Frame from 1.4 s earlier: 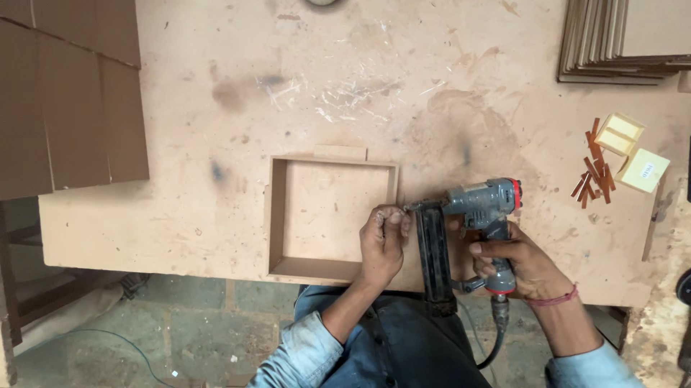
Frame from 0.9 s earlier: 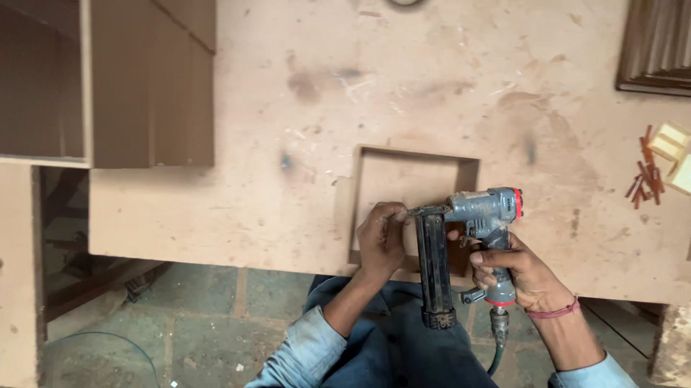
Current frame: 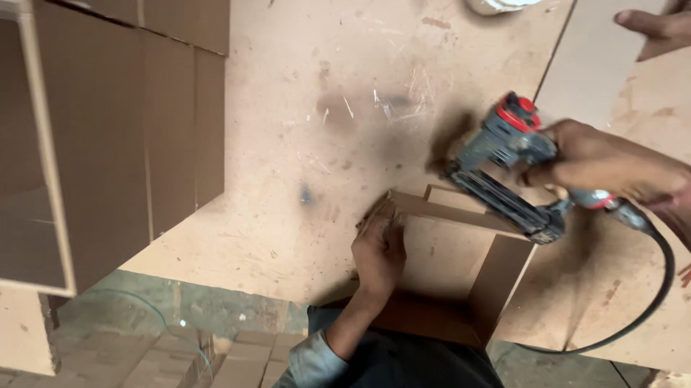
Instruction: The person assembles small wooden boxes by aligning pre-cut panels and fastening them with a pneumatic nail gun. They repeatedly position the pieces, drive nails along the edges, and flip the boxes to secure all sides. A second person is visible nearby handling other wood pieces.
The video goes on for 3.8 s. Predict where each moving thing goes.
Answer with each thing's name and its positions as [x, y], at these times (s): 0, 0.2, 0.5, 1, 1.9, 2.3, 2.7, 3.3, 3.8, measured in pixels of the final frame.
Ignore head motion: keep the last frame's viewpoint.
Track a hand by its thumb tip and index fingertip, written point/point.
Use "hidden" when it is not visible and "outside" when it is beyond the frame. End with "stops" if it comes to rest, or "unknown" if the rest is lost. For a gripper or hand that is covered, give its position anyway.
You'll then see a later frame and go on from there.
gray and red pneumatic nail gun: [503, 149] [455, 123] [433, 126] [429, 133] [462, 146] [468, 153] [450, 140] [308, 219] [308, 207]
small open wooden box frame: [448, 266] [454, 259] [464, 256] [470, 257] [467, 250] [463, 249] [450, 256] [419, 272] [419, 272]
left hand: [396, 222]/[394, 203] [395, 210]/[394, 194] [404, 203]/[397, 194] [407, 202]/[400, 199] [397, 208]/[350, 190] [370, 205]/[350, 189] [364, 209]/[349, 188] [296, 226]/[267, 193] [291, 206]/[306, 183]
right hand: [528, 185]/[517, 181] [479, 156]/[477, 138] [455, 145]/[448, 133] [453, 154]/[447, 144] [496, 168]/[488, 159] [501, 176]/[502, 162] [495, 172]/[458, 153] [293, 282]/[341, 221] [281, 250]/[327, 224]

